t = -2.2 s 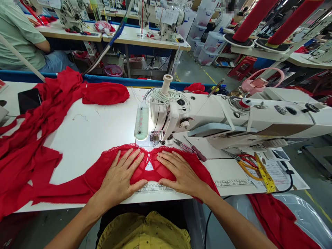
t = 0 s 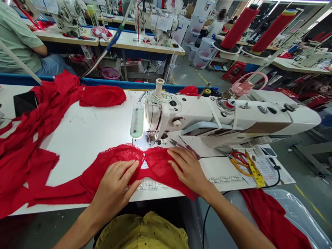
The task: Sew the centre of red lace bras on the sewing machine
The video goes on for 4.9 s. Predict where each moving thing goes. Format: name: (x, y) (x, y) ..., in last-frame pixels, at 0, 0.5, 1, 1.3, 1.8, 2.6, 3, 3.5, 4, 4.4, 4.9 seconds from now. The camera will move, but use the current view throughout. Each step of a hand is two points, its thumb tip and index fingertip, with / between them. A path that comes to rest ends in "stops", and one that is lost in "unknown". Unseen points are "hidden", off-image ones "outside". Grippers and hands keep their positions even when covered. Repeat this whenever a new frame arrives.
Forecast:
red lace bra: (145, 164) (143, 182) (131, 182) (134, 168) (136, 166) stops
left hand: (140, 180)/(142, 163) (155, 187)/(157, 192) (104, 165)/(105, 157) (124, 169)/(131, 159) (127, 170)/(134, 160) (124, 183)/(133, 159) stops
right hand: (170, 159)/(165, 150) (158, 222)/(151, 216) (182, 177)/(178, 169) (158, 168)/(144, 163) (151, 166)/(139, 161) (146, 183)/(136, 156) (147, 185)/(137, 157) stops

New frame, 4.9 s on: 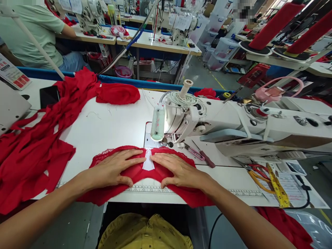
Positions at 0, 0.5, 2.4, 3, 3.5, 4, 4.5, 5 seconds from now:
red lace bra: (148, 165) (148, 165) (174, 200) (158, 167) (157, 162) stops
left hand: (134, 183)/(145, 159) (134, 182)/(145, 158) (116, 187)/(113, 176) (151, 176)/(154, 160) (151, 172)/(153, 154) stops

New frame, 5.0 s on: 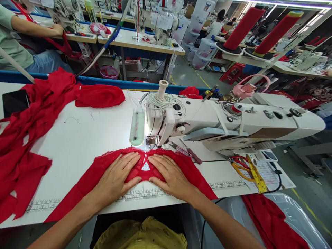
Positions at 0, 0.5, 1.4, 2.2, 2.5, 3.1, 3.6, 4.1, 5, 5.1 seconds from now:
red lace bra: (145, 165) (146, 165) (145, 166) (146, 166) (146, 169) (145, 172) (131, 184) (126, 190) (106, 193) (108, 192)
small thread snips: (180, 149) (180, 149) (180, 149) (180, 148) (178, 147) (158, 163) (145, 226) (136, 229) (131, 167) (132, 167)
left hand: (140, 176)/(141, 156) (140, 176)/(141, 156) (139, 176)/(141, 156) (141, 178)/(144, 156) (134, 176)/(138, 161) (129, 173)/(122, 166) (101, 167)/(110, 161) (119, 194)/(117, 194) (111, 192)/(110, 196) (116, 191)/(114, 194)
right hand: (150, 178)/(147, 159) (150, 178)/(147, 159) (151, 178)/(147, 159) (187, 149)/(180, 147) (181, 146)/(176, 145) (155, 164)/(157, 156) (155, 197)/(150, 193) (144, 206)/(139, 204) (124, 168)/(135, 173) (127, 166)/(137, 172)

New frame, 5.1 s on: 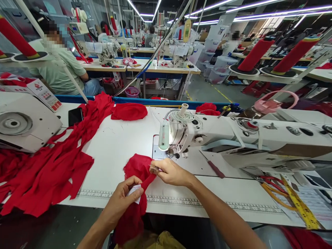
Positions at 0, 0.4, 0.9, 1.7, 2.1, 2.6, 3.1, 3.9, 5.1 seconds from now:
small thread snips: (157, 169) (159, 177) (150, 186) stops
right hand: (152, 168)/(161, 174) (158, 179)/(157, 178) (150, 189)/(151, 190) (151, 189)/(151, 191) (151, 189)/(153, 192) stops

